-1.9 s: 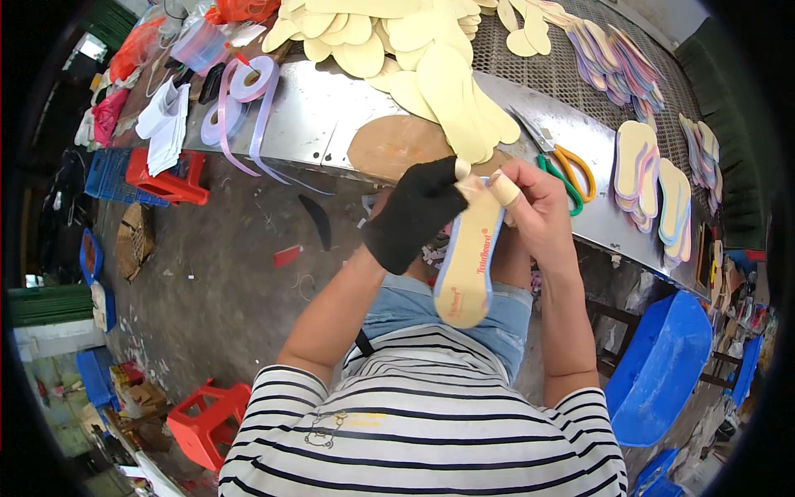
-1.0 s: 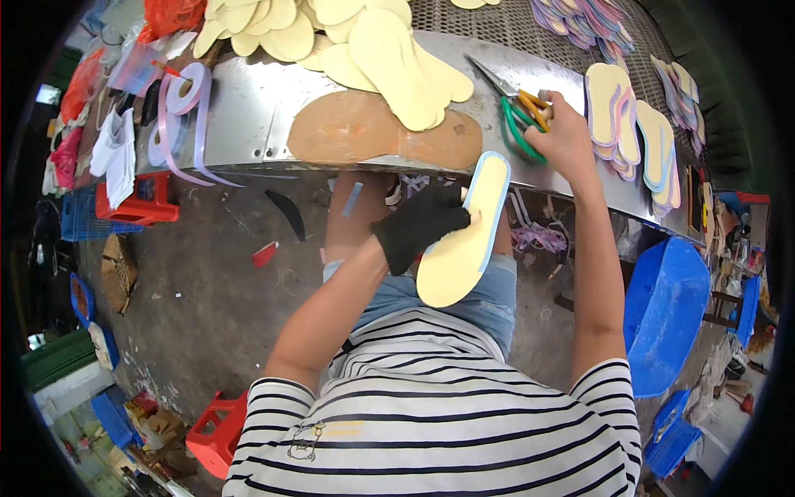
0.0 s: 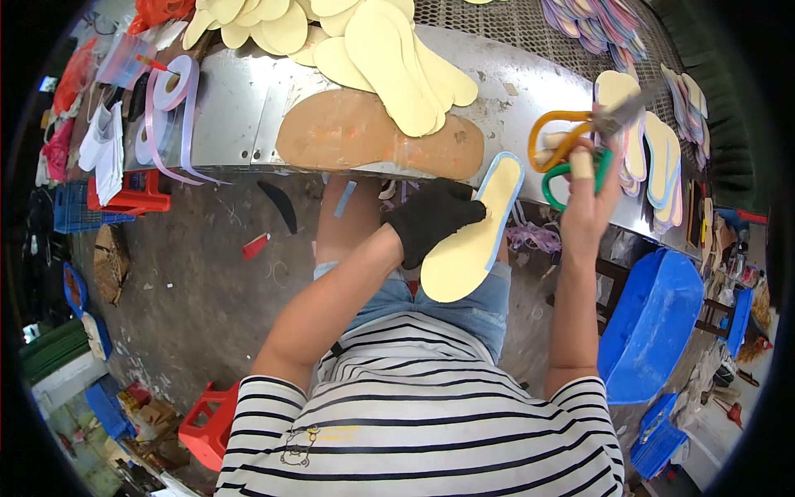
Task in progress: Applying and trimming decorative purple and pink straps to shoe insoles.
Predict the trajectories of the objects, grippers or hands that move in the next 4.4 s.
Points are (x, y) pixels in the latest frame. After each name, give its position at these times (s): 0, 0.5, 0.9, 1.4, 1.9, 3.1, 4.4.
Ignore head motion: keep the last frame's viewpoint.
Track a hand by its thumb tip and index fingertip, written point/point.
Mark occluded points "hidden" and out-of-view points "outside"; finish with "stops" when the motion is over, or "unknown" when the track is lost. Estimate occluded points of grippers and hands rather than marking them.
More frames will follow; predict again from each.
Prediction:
yellow insole with blue trim: (476, 231) (474, 225) (470, 221) (487, 207) (441, 236) (605, 106) (605, 106)
scissors with green and orange handles: (589, 133) (563, 111) (585, 95) (559, 169) (518, 104) (508, 98) (508, 98)
bunch of purple and pink straps: (188, 134) (188, 134) (188, 134) (188, 134) (188, 134) (188, 134) (187, 112)
left hand: (480, 213)/(479, 218) (481, 211)/(478, 215) (474, 211)/(473, 214) (470, 219)/(472, 221) (422, 238)/(411, 239) (383, 119)/(369, 96) (211, 126)/(205, 126)
right hand: (580, 152)/(591, 124) (555, 128)/(558, 95) (577, 113)/(580, 82) (554, 191)/(561, 154) (516, 128)/(533, 98) (430, 119)/(444, 109) (439, 231)/(439, 217)

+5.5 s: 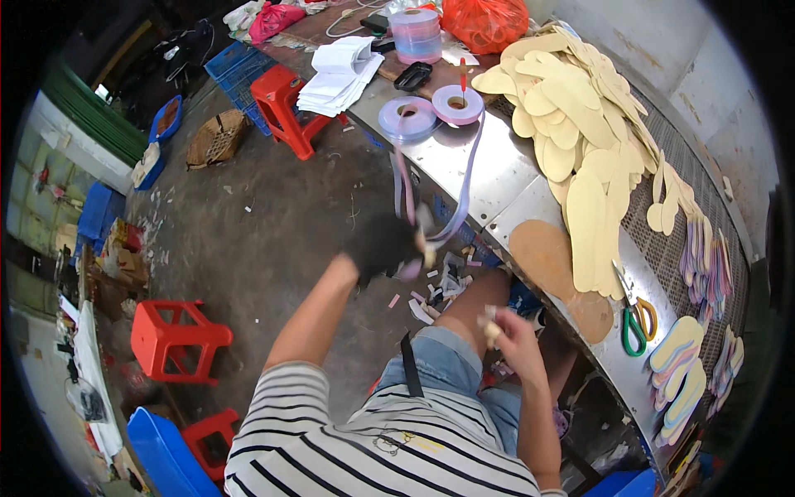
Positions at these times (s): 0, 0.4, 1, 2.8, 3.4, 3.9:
long pink strap: (405, 205) (468, 278) (499, 289) (399, 314) (483, 372) (479, 369)
bunch of purple and pink straps: (455, 221) (459, 246) (508, 301) (457, 362) (483, 378) (494, 388)
left hand: (418, 254)/(409, 255) (454, 171)/(438, 165) (491, 341)/(489, 317) (282, 237)/(302, 243) (429, 333)/(431, 322) (422, 335)/(425, 324)
right hand: (488, 327)/(484, 317) (481, 327)/(480, 320) (518, 273)/(492, 267) (483, 363)/(493, 356) (518, 371)/(522, 368) (503, 351)/(506, 346)

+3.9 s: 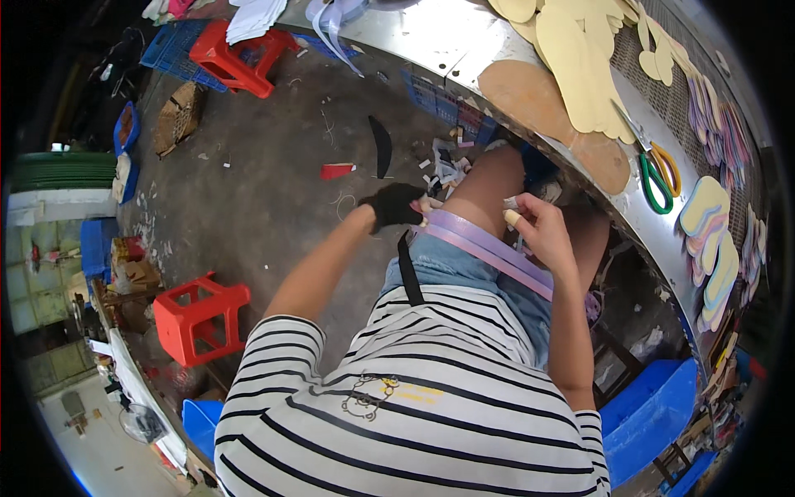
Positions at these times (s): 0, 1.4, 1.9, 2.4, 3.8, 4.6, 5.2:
scissors with green and orange handles: (650, 157) (650, 157) (650, 157) (650, 193) (627, 251) (719, 154) (719, 154)
long pink strap: (491, 246) (564, 195) (482, 160) (591, 175) (569, 244) (607, 208) (571, 195)
plain yellow insole: (566, 65) (566, 65) (566, 65) (566, 65) (566, 65) (576, 63) (584, 70)
left hand: (419, 219)/(420, 206) (350, 114)/(356, 110) (391, 46)/(394, 25) (593, 188)/(601, 148) (548, 214)/(549, 209) (571, 113)/(553, 76) (572, 105)/(568, 83)
right hand: (510, 215)/(513, 209) (733, 360)/(736, 355) (670, 189)/(680, 170) (627, 223)/(633, 197) (591, 272)/(610, 269) (634, 168)/(629, 157) (609, 125)/(596, 118)

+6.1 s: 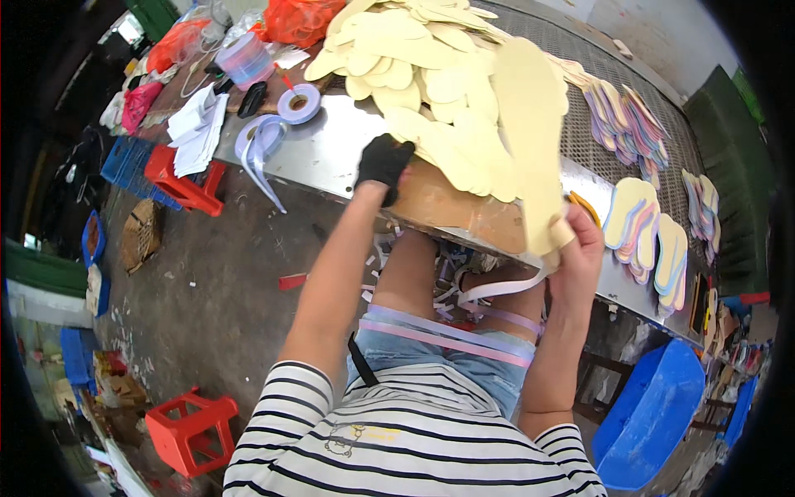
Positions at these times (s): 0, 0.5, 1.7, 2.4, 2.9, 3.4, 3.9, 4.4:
long pink strap: (503, 288) (498, 292) (507, 240) (504, 231) (494, 227) (486, 226) (458, 197) (441, 196)
plain yellow insole: (534, 143) (495, 170) (469, 233) (476, 237) (452, 217) (459, 224) (432, 192) (413, 183)
small stack of yellow insoles: (457, 149) (489, 164) stops
left hand: (411, 147)/(403, 154) (494, 234)/(488, 237) (475, 242)/(471, 215) (481, 247)/(479, 217) (472, 198)/(478, 176) (477, 207)/(481, 181) (444, 198)/(458, 182) (434, 189)/(446, 177)
right hand: (552, 218)/(548, 208) (521, 243)/(521, 234) (519, 239)/(516, 223) (505, 235)/(517, 229) (513, 216)/(506, 214) (487, 248)/(488, 248) (481, 225)/(477, 223) (474, 251)/(472, 248)

